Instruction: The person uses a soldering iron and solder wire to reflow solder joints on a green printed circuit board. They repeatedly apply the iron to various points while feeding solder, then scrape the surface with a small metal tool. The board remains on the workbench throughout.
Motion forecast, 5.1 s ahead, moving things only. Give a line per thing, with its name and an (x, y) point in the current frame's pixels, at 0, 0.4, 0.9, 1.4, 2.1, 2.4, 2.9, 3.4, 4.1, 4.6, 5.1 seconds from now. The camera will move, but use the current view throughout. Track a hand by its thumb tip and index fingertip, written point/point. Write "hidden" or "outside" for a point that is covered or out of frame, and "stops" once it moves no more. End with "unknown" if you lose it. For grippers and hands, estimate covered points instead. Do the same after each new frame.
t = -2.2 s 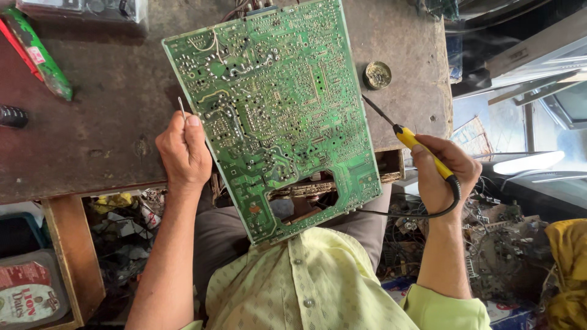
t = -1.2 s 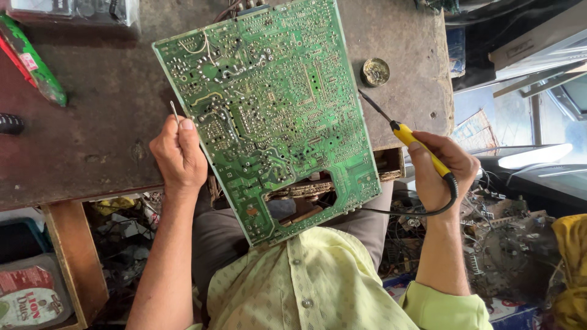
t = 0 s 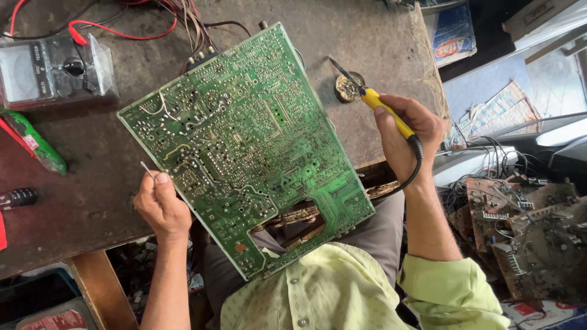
green printed circuit board: (249, 151) (267, 143) (276, 139) stops
yellow soldering iron: (378, 105) (451, 137) (336, 167) (337, 150) (335, 145) (330, 152) (332, 152) (331, 156) (290, 199) (277, 204) (301, 190)
piece of solder wire: (148, 171) (167, 153) (189, 137) (197, 134) (195, 138) (193, 138) (193, 137) (194, 136) (199, 140) stops
left hand: (160, 174)/(169, 184) (179, 162)/(185, 160) (195, 145)/(203, 155) (202, 143)/(211, 155) (201, 147)/(206, 157) (200, 146)/(207, 157) (199, 145)/(206, 158) (200, 145)/(209, 157) (204, 149)/(209, 161) stops
right hand: (384, 110)/(385, 101) (471, 162)/(480, 151) (360, 176)/(355, 167) (365, 154)/(357, 146) (363, 147)/(359, 146) (358, 155)/(351, 153) (358, 154)/(351, 152) (359, 160)/(351, 155) (306, 213)/(301, 202) (290, 221)/(288, 208) (320, 204)/(320, 194)

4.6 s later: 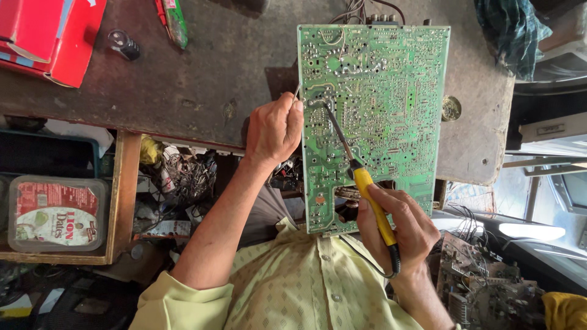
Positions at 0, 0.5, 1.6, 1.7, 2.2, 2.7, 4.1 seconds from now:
yellow soldering iron: (362, 179) (373, 178) (384, 162) stops
right hand: (365, 198)/(374, 185) (386, 196)/(391, 188) (406, 175)/(400, 167) stops

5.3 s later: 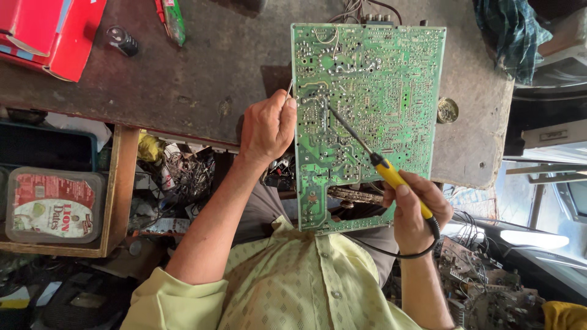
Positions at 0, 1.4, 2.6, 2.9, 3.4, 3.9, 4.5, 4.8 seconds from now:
yellow soldering iron: (384, 169) (378, 167) (376, 169) (377, 170) (408, 160) (392, 153) (398, 153) (394, 157)
right hand: (403, 188)/(402, 174) (398, 182)/(395, 171) (396, 183)/(392, 172) (395, 184)/(393, 173) (417, 181)/(425, 169) (403, 171)/(412, 155) (411, 169)/(418, 156) (408, 174)/(415, 163)

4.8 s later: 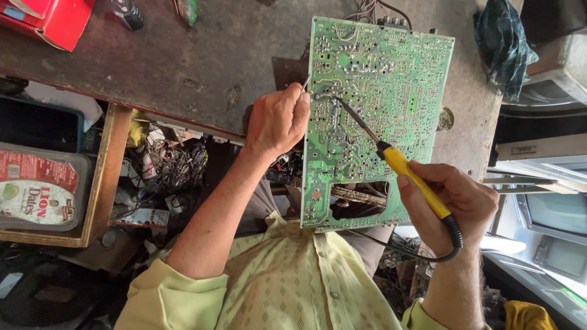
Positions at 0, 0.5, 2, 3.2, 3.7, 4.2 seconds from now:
yellow soldering iron: (394, 159) (391, 177) (383, 167) (380, 185) (377, 190) (373, 193)
right hand: (407, 177)/(414, 166) (404, 191)/(411, 180) (391, 182)/(401, 171) (388, 203)/(398, 190) (384, 211)/(395, 199) (381, 211)/(390, 199)

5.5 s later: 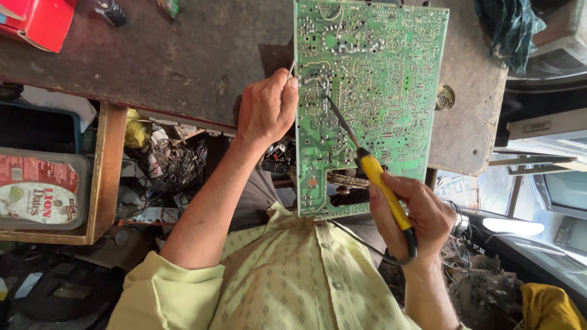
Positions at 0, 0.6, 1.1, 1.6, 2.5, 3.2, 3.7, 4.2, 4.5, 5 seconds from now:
yellow soldering iron: (371, 166) (378, 171) (372, 164) (373, 150) (377, 153) (375, 160) (375, 164) (374, 167) (374, 171) (371, 166)
right hand: (378, 190)/(388, 178) (388, 191)/(398, 179) (381, 184)/(391, 172) (381, 169)/(391, 158) (386, 172)/(395, 160) (383, 180)/(393, 168) (384, 183)/(394, 170) (382, 189)/(393, 177) (384, 193)/(394, 180) (380, 189)/(390, 176)

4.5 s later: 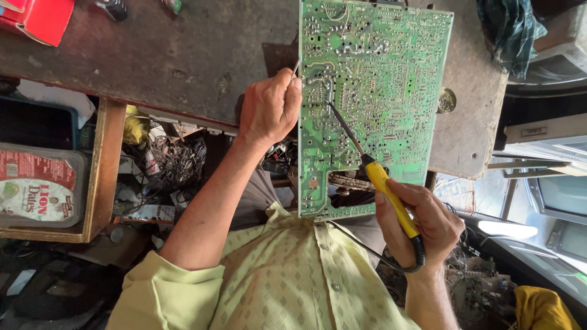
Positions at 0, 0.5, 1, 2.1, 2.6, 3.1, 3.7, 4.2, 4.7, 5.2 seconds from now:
yellow soldering iron: (375, 172) (372, 168) (373, 169) (371, 179) (450, 188) (467, 157) (382, 171) (380, 171) (387, 162) (387, 168)
right hand: (384, 195)/(395, 183) (380, 191)/(391, 178) (383, 192)/(392, 179) (378, 200)/(389, 186) (459, 195)/(466, 191) (475, 162)/(476, 161) (389, 190)/(400, 175) (391, 191)/(400, 178) (409, 172)/(404, 169) (408, 181)/(403, 174)

